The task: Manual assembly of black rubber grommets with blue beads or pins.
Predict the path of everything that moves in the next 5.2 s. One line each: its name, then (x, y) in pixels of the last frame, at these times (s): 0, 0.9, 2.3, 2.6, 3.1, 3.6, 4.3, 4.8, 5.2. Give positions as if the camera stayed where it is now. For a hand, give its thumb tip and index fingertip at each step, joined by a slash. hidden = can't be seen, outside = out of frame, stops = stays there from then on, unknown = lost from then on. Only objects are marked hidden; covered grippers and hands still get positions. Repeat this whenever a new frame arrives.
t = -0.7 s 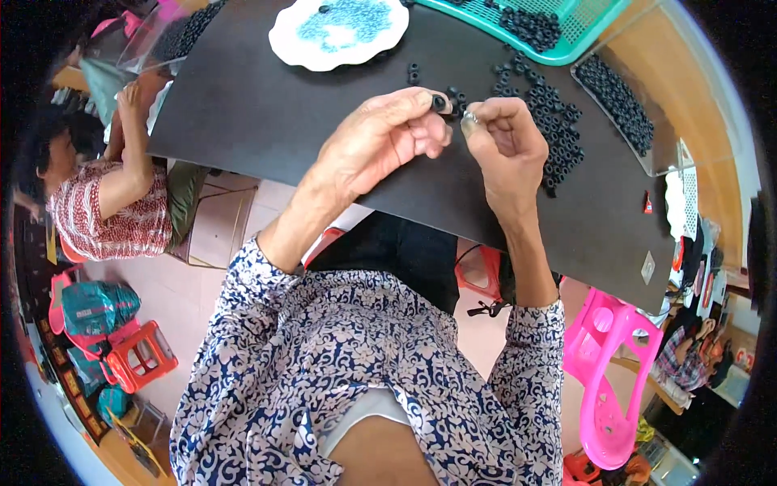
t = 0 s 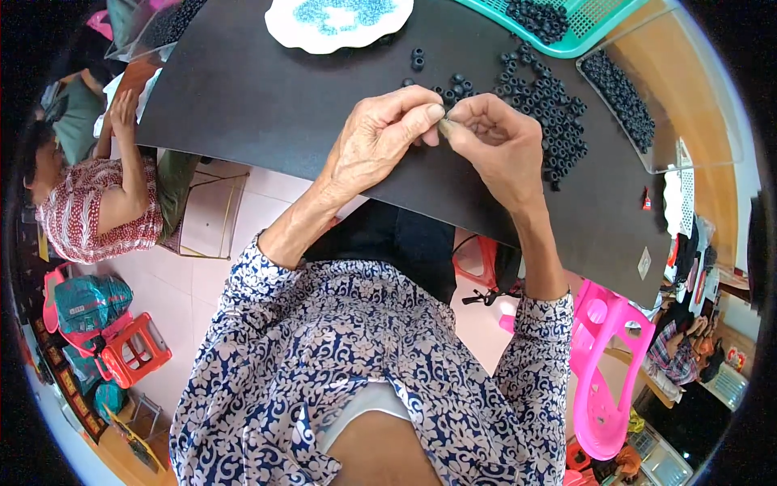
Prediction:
black rubber grommet: hidden (446, 112) (430, 123) (431, 131) (432, 129) (429, 124) (428, 128) (425, 119) (427, 121)
left hand: (437, 111)/(445, 115) (439, 108)/(448, 125) (421, 113)/(436, 125) (420, 122)/(437, 131) (423, 121)/(437, 129) (420, 112)/(437, 120) (416, 118)/(434, 124) (414, 110)/(432, 117) (416, 112)/(434, 120)
right hand: (449, 129)/(452, 120) (455, 118)/(451, 120) (539, 40)/(534, 29) (517, 39)/(517, 31) (490, 37)/(490, 31) (534, 34)/(527, 28) (499, 44)/(498, 37) (463, 93)/(451, 77) (448, 132)/(443, 112)

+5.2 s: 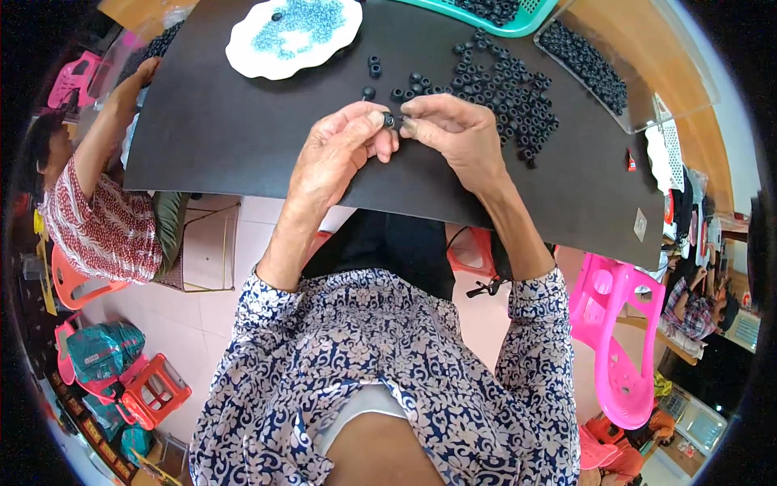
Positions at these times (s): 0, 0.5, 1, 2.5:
black rubber grommet: (388, 120) (391, 122) (401, 118) (411, 113)
left hand: (376, 114)/(395, 119) (379, 119)/(396, 119) (394, 119)/(406, 116) (406, 114)/(418, 112)
right hand: (411, 127)/(404, 109) (413, 142)/(410, 123) (415, 137)/(414, 119) (423, 124)/(416, 100)

